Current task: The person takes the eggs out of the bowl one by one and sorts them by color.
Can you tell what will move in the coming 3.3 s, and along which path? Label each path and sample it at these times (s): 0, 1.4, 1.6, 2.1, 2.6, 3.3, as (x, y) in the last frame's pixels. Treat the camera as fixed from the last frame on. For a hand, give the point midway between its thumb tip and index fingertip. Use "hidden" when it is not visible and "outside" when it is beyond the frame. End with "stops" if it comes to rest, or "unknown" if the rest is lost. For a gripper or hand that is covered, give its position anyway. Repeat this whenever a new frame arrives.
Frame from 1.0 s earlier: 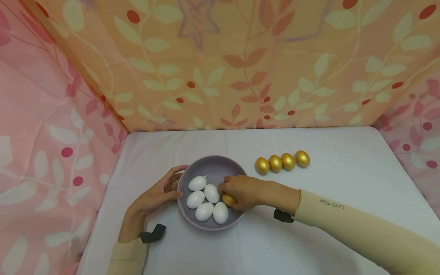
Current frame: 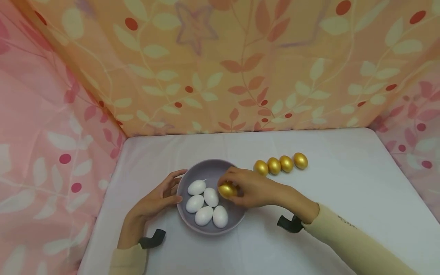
golden egg: (227, 190) (266, 161) (275, 159) (300, 151) (313, 153) (314, 158)
right hand: (225, 194) (265, 164) (274, 161) (299, 151) (312, 152) (311, 158)

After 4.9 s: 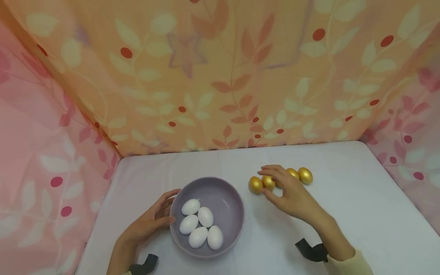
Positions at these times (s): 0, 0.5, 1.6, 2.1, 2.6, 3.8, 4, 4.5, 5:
white egg: (206, 217) (206, 217) (208, 214) (207, 213) (210, 206) (239, 199) (247, 198) (261, 203) (263, 211)
right hand: (260, 183) (204, 220) (205, 216) (207, 216) (204, 206) (237, 199) (247, 199) (259, 203) (260, 212)

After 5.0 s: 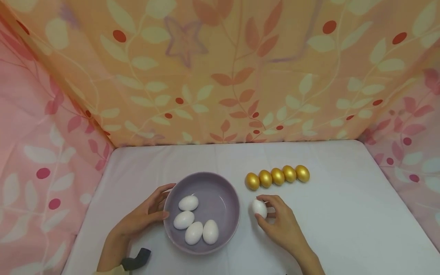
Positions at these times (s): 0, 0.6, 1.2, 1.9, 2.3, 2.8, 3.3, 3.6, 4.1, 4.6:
white egg: (210, 231) (210, 231) (210, 231) (210, 231) (210, 231) (210, 231) (210, 233) (211, 229) (211, 227) (210, 217)
right hand: (256, 210) (257, 215) (255, 214) (253, 216) (248, 207) (218, 213) (207, 232) (206, 233) (209, 232) (208, 220)

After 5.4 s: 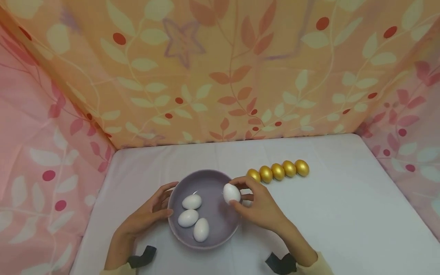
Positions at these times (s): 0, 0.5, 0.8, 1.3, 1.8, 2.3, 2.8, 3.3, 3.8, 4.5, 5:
white egg: (232, 194) (250, 191) (265, 190) (275, 195) (274, 203) (273, 205) (271, 201) (282, 199) stops
right hand: (229, 195) (249, 192) (261, 191) (270, 196) (271, 202) (270, 203) (272, 201) (267, 192) (254, 185) (224, 193) (203, 198)

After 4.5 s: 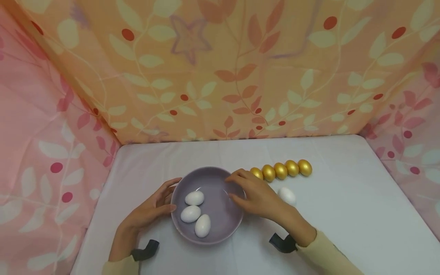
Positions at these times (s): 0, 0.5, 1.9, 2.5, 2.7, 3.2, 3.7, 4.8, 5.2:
white egg: (195, 198) (195, 198) (201, 197) (224, 190) (235, 189) (265, 192) (271, 199) (272, 203) (274, 201)
right hand: (227, 190) (206, 195) (201, 201) (223, 192) (234, 191) (263, 194) (270, 200) (270, 204) (273, 198)

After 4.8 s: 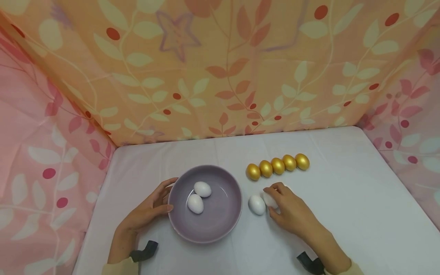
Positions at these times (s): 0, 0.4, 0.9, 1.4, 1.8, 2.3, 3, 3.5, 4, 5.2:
white egg: (195, 203) (195, 203) (195, 203) (195, 203) (195, 203) (195, 203) (190, 212) (195, 212) (206, 203) (241, 190)
right hand: (268, 201) (269, 194) (258, 190) (230, 187) (212, 191) (199, 207) (191, 213) (194, 216) (201, 206) (240, 191)

